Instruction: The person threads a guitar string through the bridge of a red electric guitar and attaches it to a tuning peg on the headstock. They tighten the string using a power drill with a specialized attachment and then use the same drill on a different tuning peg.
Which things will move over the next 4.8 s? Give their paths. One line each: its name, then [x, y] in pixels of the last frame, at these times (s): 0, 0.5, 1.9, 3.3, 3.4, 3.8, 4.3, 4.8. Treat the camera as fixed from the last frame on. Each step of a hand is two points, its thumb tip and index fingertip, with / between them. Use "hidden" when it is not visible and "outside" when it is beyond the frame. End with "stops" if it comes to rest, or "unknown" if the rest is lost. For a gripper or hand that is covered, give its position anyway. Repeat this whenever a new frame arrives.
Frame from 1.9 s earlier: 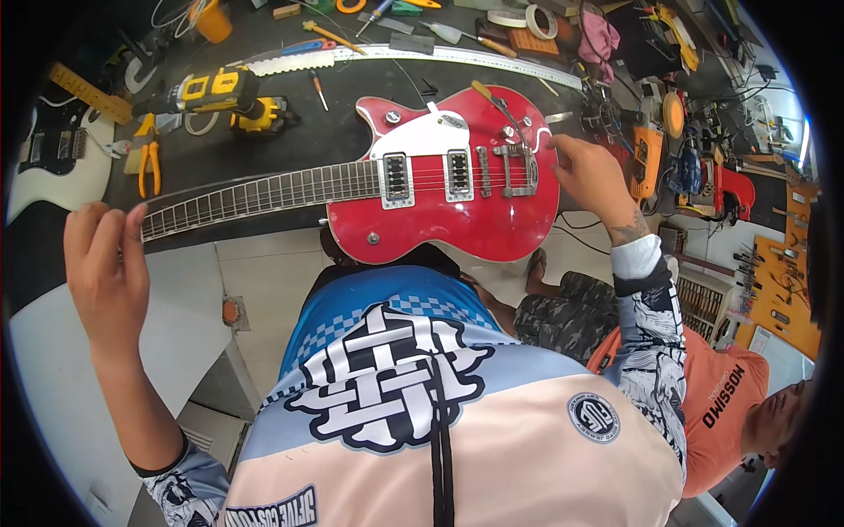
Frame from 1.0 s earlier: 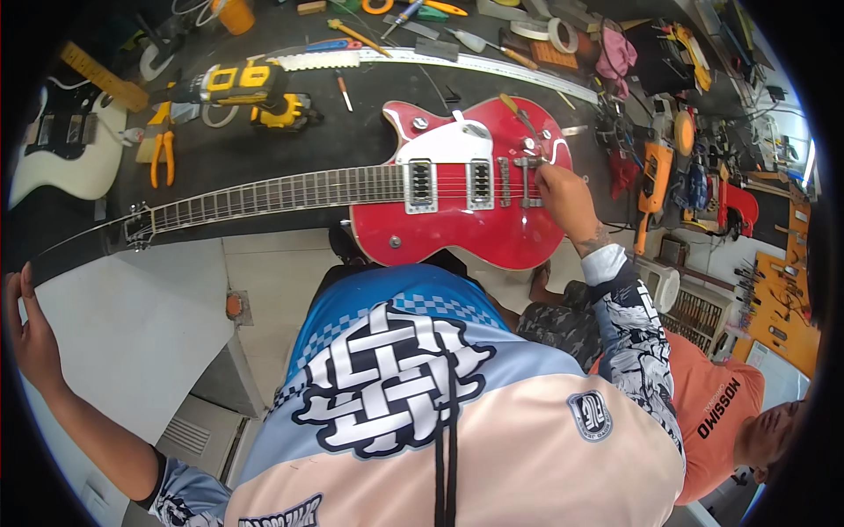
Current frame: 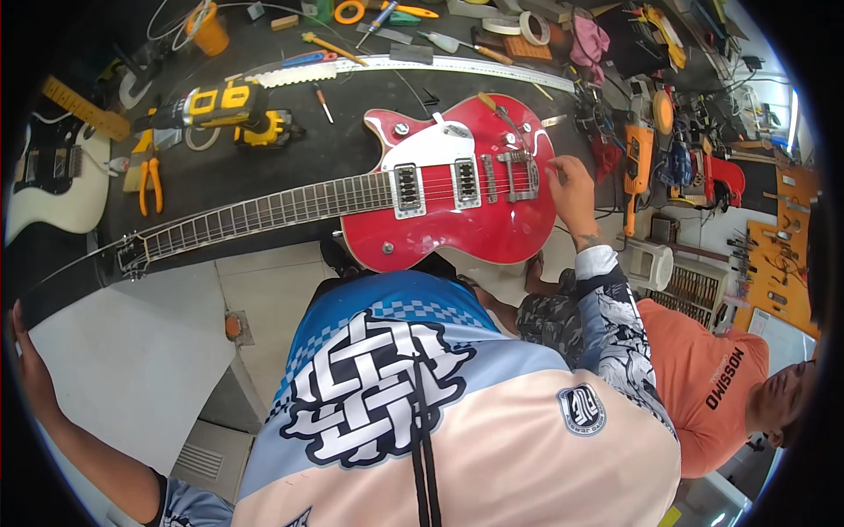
thin metal guitar string: [281, 195] [308, 189] [246, 221] [256, 231] [247, 231] [196, 234] [173, 235] [160, 242]
right hand: [550, 167]/[551, 160] [526, 169]/[529, 162] [551, 237]/[551, 238] [338, 227]/[340, 219] [331, 222]/[332, 214] [207, 229]/[206, 218] [167, 237]/[163, 228] [151, 247]/[148, 244]

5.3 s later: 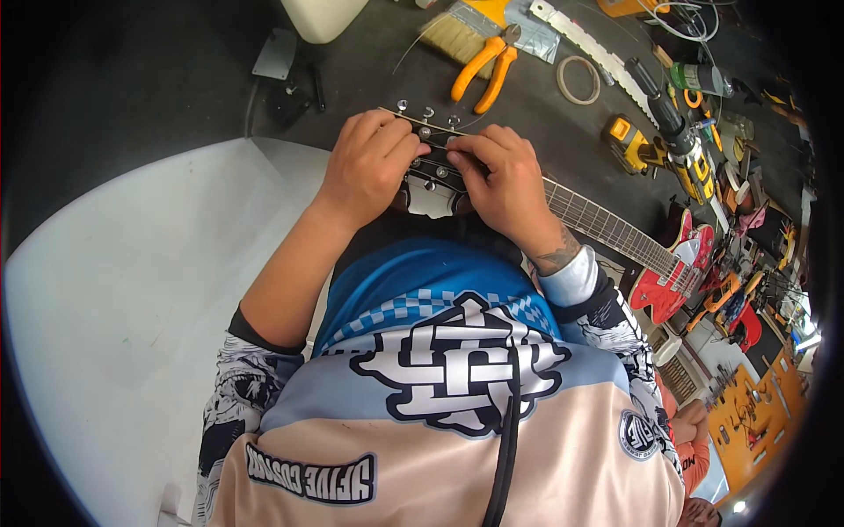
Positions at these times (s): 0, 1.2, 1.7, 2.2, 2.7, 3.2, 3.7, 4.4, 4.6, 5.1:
thin metal guitar string: [508, 174] [488, 173] [484, 168] [482, 170] [483, 168] [481, 169] [476, 177] [477, 169] [483, 168] [486, 170]
left hand: [422, 149]/[416, 139] [439, 129]/[433, 119] [422, 148]/[436, 124] [422, 147]/[436, 115] [411, 135]/[401, 113] [418, 144]/[418, 146] [410, 144]/[401, 144] [418, 144]/[409, 142] stops
right hand: [457, 156]/[455, 146] [434, 153]/[443, 148] [437, 145]/[444, 141] [432, 153]/[439, 149] [438, 158]/[435, 152] [434, 164]/[434, 159] [438, 170]/[440, 173] [436, 167]/[435, 158] [436, 166]/[437, 160] [436, 167]/[440, 166]

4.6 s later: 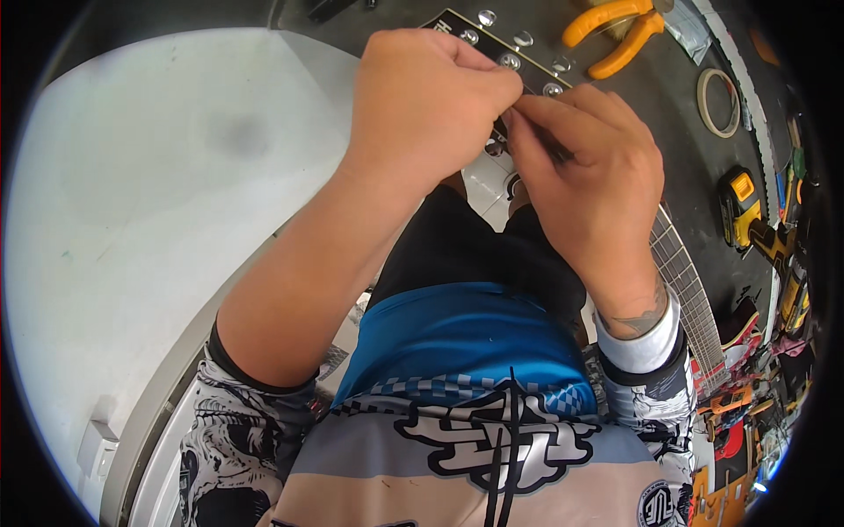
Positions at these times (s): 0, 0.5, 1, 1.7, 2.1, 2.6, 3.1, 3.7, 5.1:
thin metal guitar string: [587, 152] [590, 156] [588, 169] [592, 161] [600, 181] [602, 211] [611, 214] [617, 219] [642, 202]
left hand: [507, 79]/[493, 77] [504, 71]/[490, 73] [501, 84]/[489, 80] [485, 77]/[479, 71] [494, 72]/[485, 71] [478, 70]/[461, 70] [481, 70]/[473, 69] [486, 76]/[477, 78] [516, 80]/[504, 73]
right hand: [516, 117]/[521, 109] [516, 120]/[523, 119] [517, 130]/[521, 126] [514, 131]/[511, 93] [564, 149]/[557, 88] [725, 299]/[744, 286] [766, 195]/[783, 202] unknown

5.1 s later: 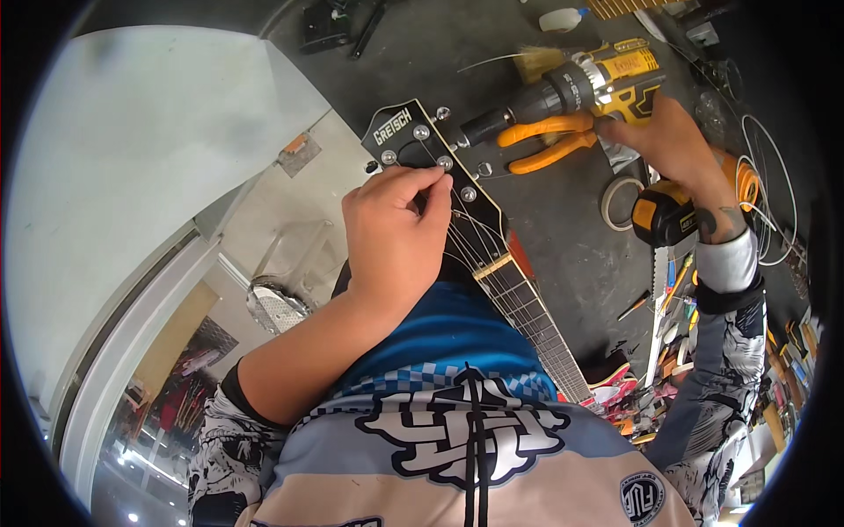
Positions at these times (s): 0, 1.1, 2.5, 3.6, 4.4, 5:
yellow and black cordless drill: [617, 95] [604, 86] [605, 87] [604, 82] stops
left hand: [447, 179]/[440, 169] [446, 178]/[436, 170] [449, 187]/[438, 176] [463, 196]/[452, 191] [465, 202]/[460, 193] [469, 202]/[465, 196]
right hand: [607, 124]/[630, 118] [599, 119]/[618, 106] [601, 120]/[621, 105] [603, 116]/[620, 97] stops

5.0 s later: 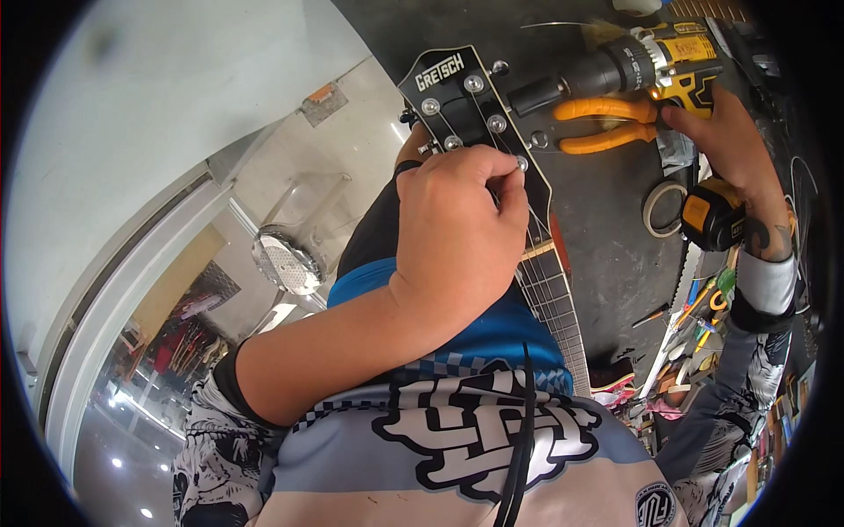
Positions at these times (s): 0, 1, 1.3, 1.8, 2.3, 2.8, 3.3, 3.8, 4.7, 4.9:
yellow and black cordless drill: [673, 72] [713, 122] [733, 265] [656, 335] [652, 314] [659, 310] stops
thin metal guitar string: [549, 277] [549, 284] [540, 280] [476, 237] [464, 201] [470, 207] [554, 322] [553, 324] [528, 252] [528, 246]
left hand: [516, 173]/[511, 165] [514, 170]/[499, 154] [496, 164]/[479, 151] [444, 102]/[423, 83] [420, 65]/[409, 57] [422, 64]/[413, 52] [471, 115]/[448, 95] [479, 119]/[455, 98] [501, 136]/[477, 125] [499, 136]/[476, 124]
right hand: [668, 108]/[685, 101] [691, 144]/[709, 147] [696, 217]/[713, 217] [624, 263]/[656, 266] [607, 266]/[636, 249] [592, 343]/[602, 332] [585, 385]/[593, 377] [585, 391]/[594, 390] [562, 278]/[563, 267] [558, 279]/[560, 274]

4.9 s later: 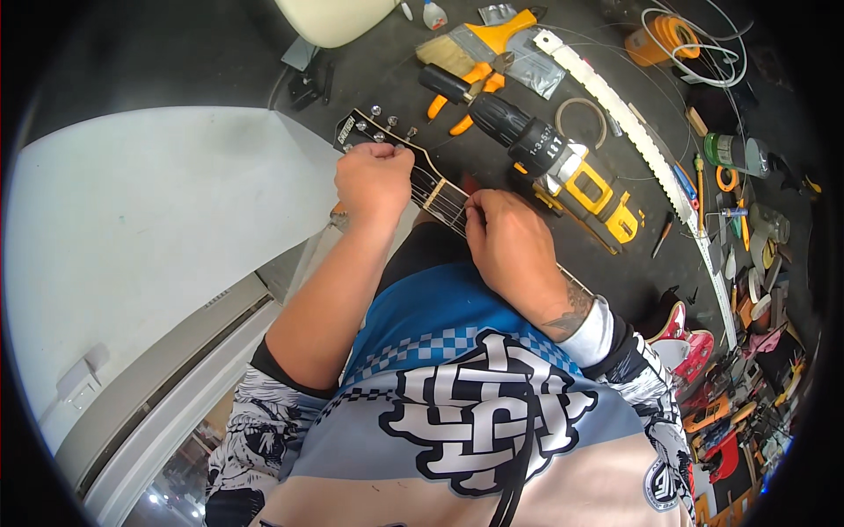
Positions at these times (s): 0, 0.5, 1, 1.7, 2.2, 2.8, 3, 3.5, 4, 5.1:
yellow and black cordless drill: [564, 165] [564, 165] [564, 165] [546, 110] [486, 41] [452, 40] [449, 41] [449, 41] [462, 43] [423, 72]
thin metal guitar string: [455, 204] [459, 206] [484, 222] [476, 217] [470, 212] [469, 212] [468, 213] [469, 211] [468, 209] [445, 199]
left hand: [401, 148]/[390, 150] [401, 151]/[389, 151] [408, 154]/[398, 156] [413, 158]/[404, 157] [416, 159]/[414, 161] [419, 162]/[413, 160] [419, 164]/[414, 164] [420, 162]/[415, 162] [412, 159]/[401, 156] [410, 162]/[399, 155]
right hand: [477, 209]/[480, 206] [489, 231]/[484, 222] [602, 241]/[611, 219] [551, 135]/[591, 104] [522, 77]/[542, 68] [501, 64]/[516, 65] [499, 63]/[513, 64] [498, 62]/[513, 65] [508, 67]/[523, 65] [490, 61]/[497, 61]

